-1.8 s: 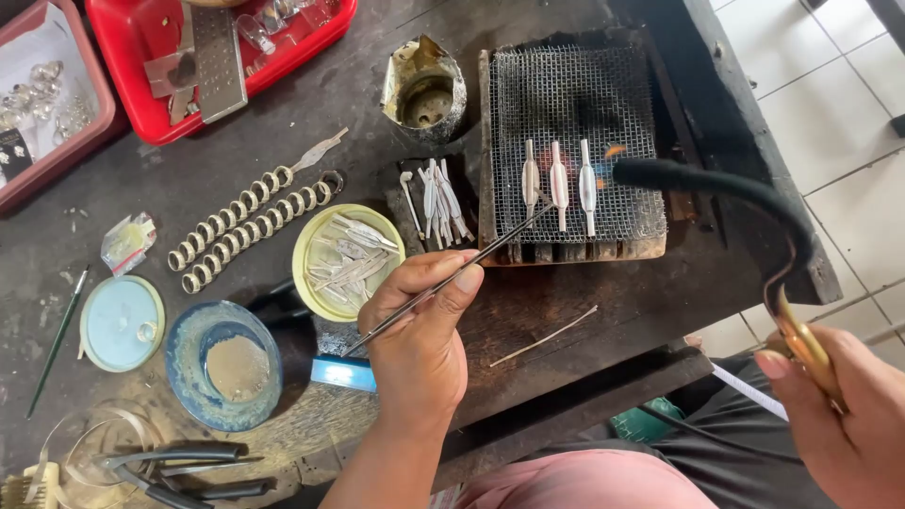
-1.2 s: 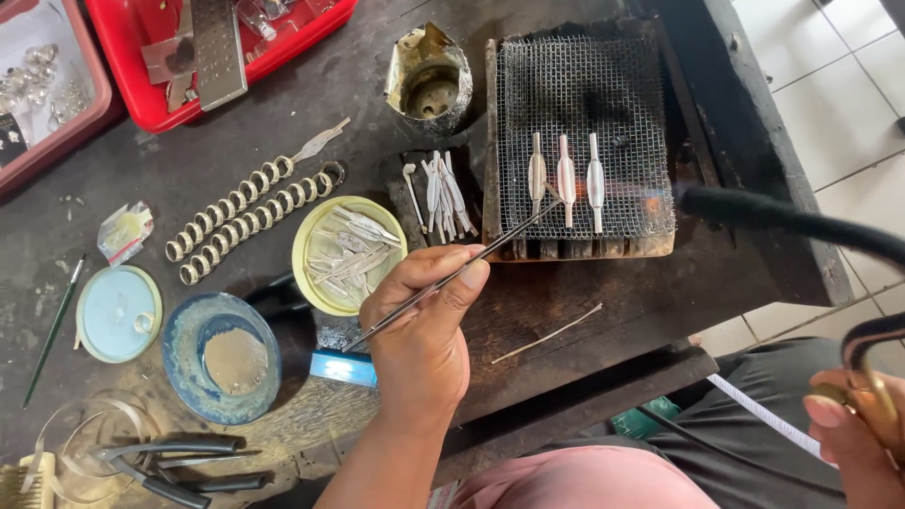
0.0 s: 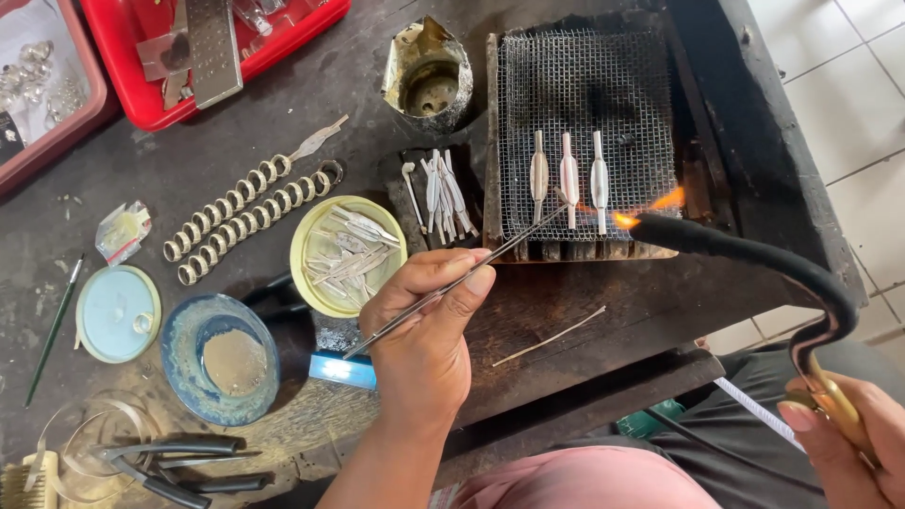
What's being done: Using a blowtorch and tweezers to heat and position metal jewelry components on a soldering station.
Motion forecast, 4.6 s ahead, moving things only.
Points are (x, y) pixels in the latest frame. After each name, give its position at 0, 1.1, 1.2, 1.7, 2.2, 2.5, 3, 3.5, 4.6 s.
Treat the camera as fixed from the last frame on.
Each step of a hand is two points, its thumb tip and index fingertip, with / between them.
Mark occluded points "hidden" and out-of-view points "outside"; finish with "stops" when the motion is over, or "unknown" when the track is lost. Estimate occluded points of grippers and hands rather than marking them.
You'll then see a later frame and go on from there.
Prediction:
blowtorch with curved black neck and brass handle: (827, 290) (844, 278) (842, 279) (842, 292) (842, 287) (848, 289) (850, 291) outside (866, 206)
long metal tweezers: (455, 281) (455, 283) (455, 283) (453, 283) (456, 283) (457, 282) (441, 278) (427, 223) (446, 210)
short thin solder strip: (561, 197) hidden hidden (559, 196) (552, 192) (549, 190) (542, 186) (527, 120) (546, 118)
left hand: (488, 282)/(468, 271) (490, 279)/(472, 271) (490, 279)/(472, 271) (487, 280)/(468, 273) (491, 278)/(476, 273) (492, 278)/(474, 270) (473, 274)/(455, 266) (456, 215)/(442, 204) (477, 200)/(469, 191)
right hand: (784, 409)/(789, 397) (786, 401)/(792, 384) (784, 400)/(790, 383) (790, 415)/(795, 391) (786, 408)/(794, 391) (789, 410)/(795, 392) (802, 414)/(810, 388) (853, 346)/(851, 328) (829, 362)/(832, 348)

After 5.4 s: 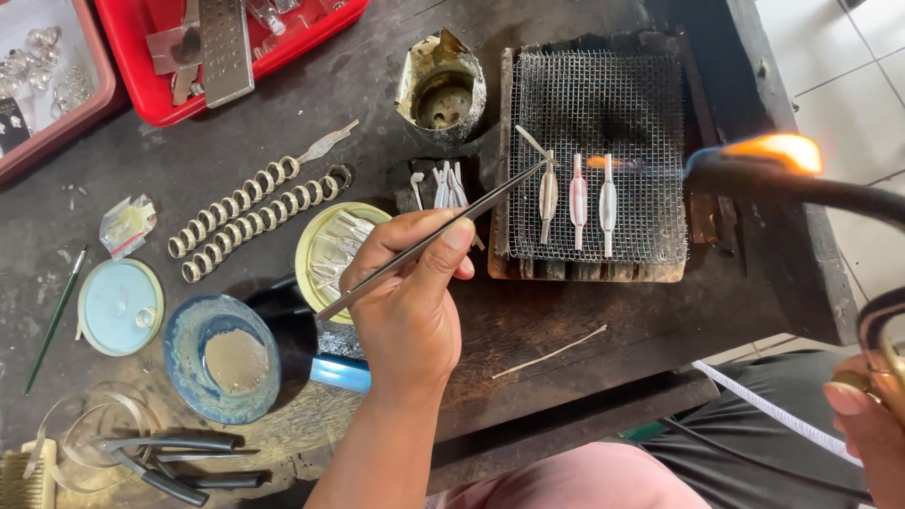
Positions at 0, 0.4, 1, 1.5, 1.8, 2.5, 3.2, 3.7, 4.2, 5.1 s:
blowtorch with curved black neck and brass handle: (888, 209) (853, 240) (829, 303) (844, 298) (857, 296) (810, 228) (773, 256) (797, 285) (867, 318) (826, 262)
long metal tweezers: (434, 238) (429, 288) (454, 313) (457, 310) (457, 310) (404, 311) (381, 312) (371, 314) (387, 297) (382, 303)
short thin solder strip: (534, 144) (537, 197) hidden hidden hidden (506, 222) (478, 232) (463, 209) (473, 214) (474, 216)
left hand: (464, 232)/(450, 220) (464, 285)/(451, 273) (493, 302)/(482, 299) (497, 298)/(487, 295) (497, 296)/(486, 293) (434, 309)/(421, 296) (409, 302)/(403, 293) stops
right hand: (837, 390)/(836, 390) (804, 402)/(806, 387) (783, 445)/(792, 428) (787, 443)/(790, 428) (793, 442)/(796, 425) (769, 399)/(782, 394) (741, 425)/(759, 414) (756, 437)/(754, 432) (789, 442)/(791, 432) (761, 400)/(764, 389)

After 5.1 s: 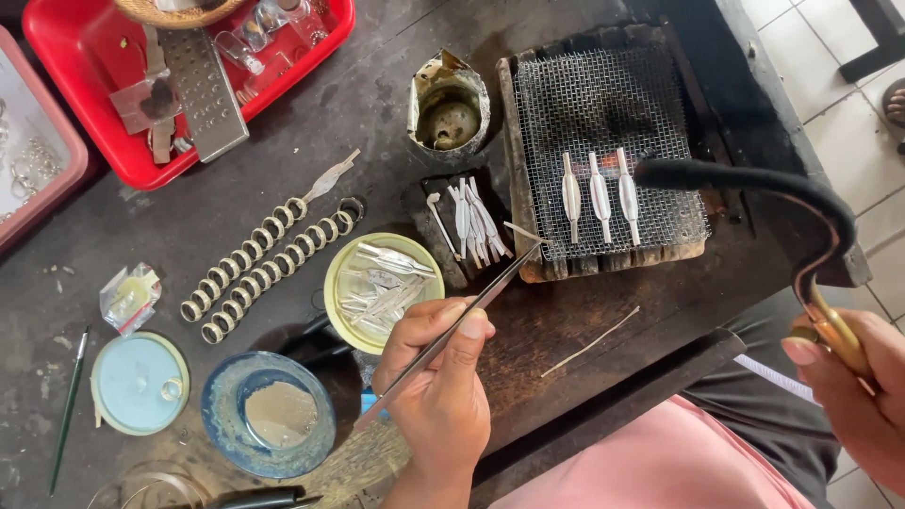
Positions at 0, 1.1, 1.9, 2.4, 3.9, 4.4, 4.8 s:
blowtorch with curved black neck and brass handle: (831, 212) (790, 238) (826, 227) (819, 231) (816, 217) (781, 188) (777, 206)
long metal tweezers: (450, 332) (447, 326) (451, 323) (456, 322) (461, 356) (467, 349) (441, 351)
short thin solder strip: (525, 232) (544, 253) (571, 261) (570, 261) (560, 264) (563, 268) (536, 267)
left hand: (476, 322)/(467, 320) (469, 314)/(462, 315) (474, 313)/(468, 312) (485, 307)/(478, 307) (491, 342)/(484, 339) (500, 338)/(490, 336) (476, 332)/(465, 324)
right hand: (796, 347)/(794, 336) (793, 376)/(791, 360) (804, 377)/(793, 371) (796, 375)/(791, 361) (794, 365)/(796, 345) (774, 327)/(776, 327) unknown

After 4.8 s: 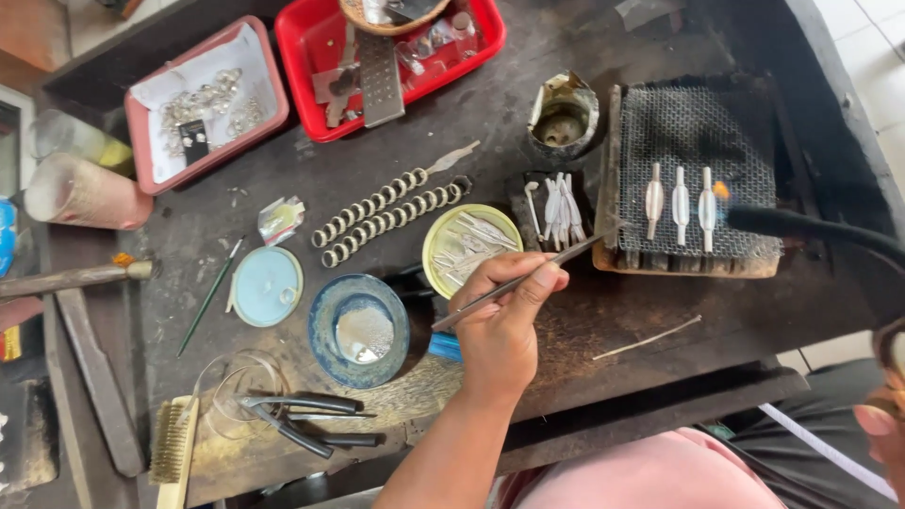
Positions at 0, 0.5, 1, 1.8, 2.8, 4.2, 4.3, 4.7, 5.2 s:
blowtorch with curved black neck and brass handle: (865, 265) (843, 278) (828, 278) outside (867, 227) (895, 250) (884, 272) (859, 296) (867, 296)
long metal tweezers: (518, 281) (543, 258) (550, 260) (530, 132) (521, 230) (518, 226) (518, 227) (525, 229) (525, 227)
short thin solder strip: (611, 226) (641, 196) (652, 198) hidden (629, 184) (624, 185) (626, 187) (636, 190) (636, 188)
left hand: (550, 269)/(541, 266) (565, 253)/(560, 249) (575, 251)/(570, 247) (553, 118)/(547, 126) (546, 225)/(537, 220) (545, 225)/(538, 216) (547, 226)/(537, 217) stops

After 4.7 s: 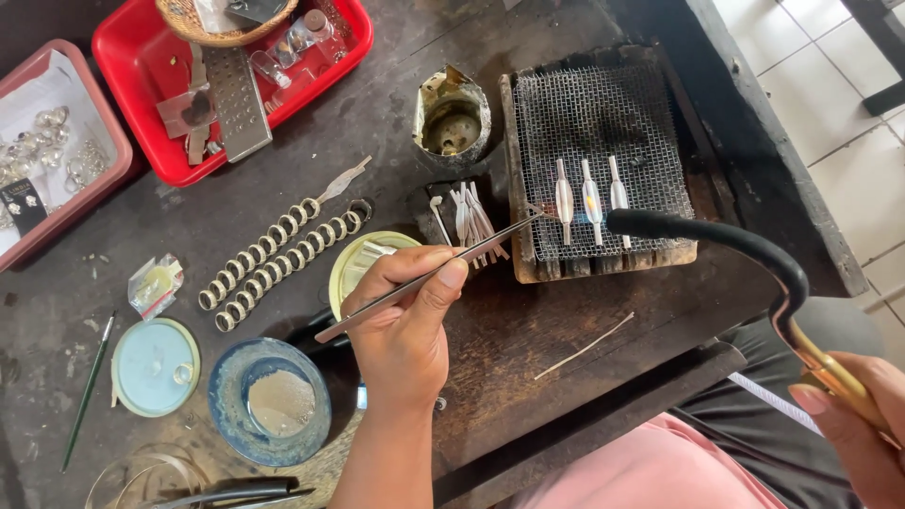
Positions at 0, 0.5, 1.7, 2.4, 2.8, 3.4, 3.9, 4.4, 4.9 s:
blowtorch with curved black neck and brass handle: (785, 269) (792, 269) (767, 212) (772, 278) (773, 278) (774, 281) (783, 276) (790, 276) (790, 275)
long metal tweezers: (427, 277) (427, 276) (431, 283) (440, 285) stops
left hand: (458, 271)/(446, 259) (460, 268)/(446, 260) (465, 274)/(454, 264) (470, 276)/(461, 269) (473, 275)/(463, 272) stops
right hand: (801, 396)/(805, 380) (800, 395)/(804, 382) (776, 354)/(784, 338) (784, 409)/(787, 388) (783, 407)/(790, 390) (782, 407)/(787, 392) (786, 405)/(788, 380) stops

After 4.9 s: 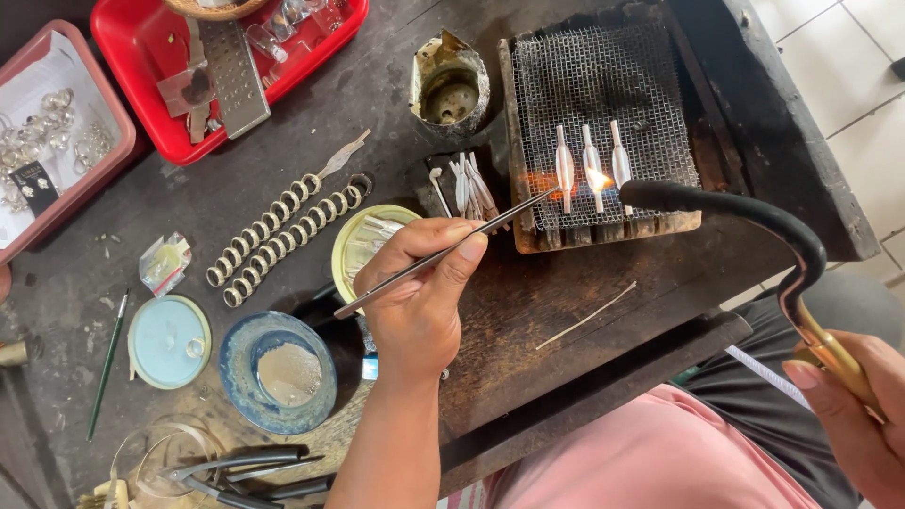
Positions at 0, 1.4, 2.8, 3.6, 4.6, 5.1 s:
blowtorch with curved black neck and brass handle: (802, 240) hidden (816, 178) (803, 186) (805, 245) (808, 246)
long metal tweezers: (444, 253) (438, 215) (447, 198) (433, 210) (445, 245) (447, 243)
short thin solder strip: (557, 187) (547, 134) (553, 124) (539, 130) (556, 182) (557, 180)
left hand: (477, 241)/(466, 239) (470, 206)/(455, 199) (477, 188)/(468, 181) (460, 203)/(447, 193) (480, 234)/(470, 232) (482, 231)/(472, 228)

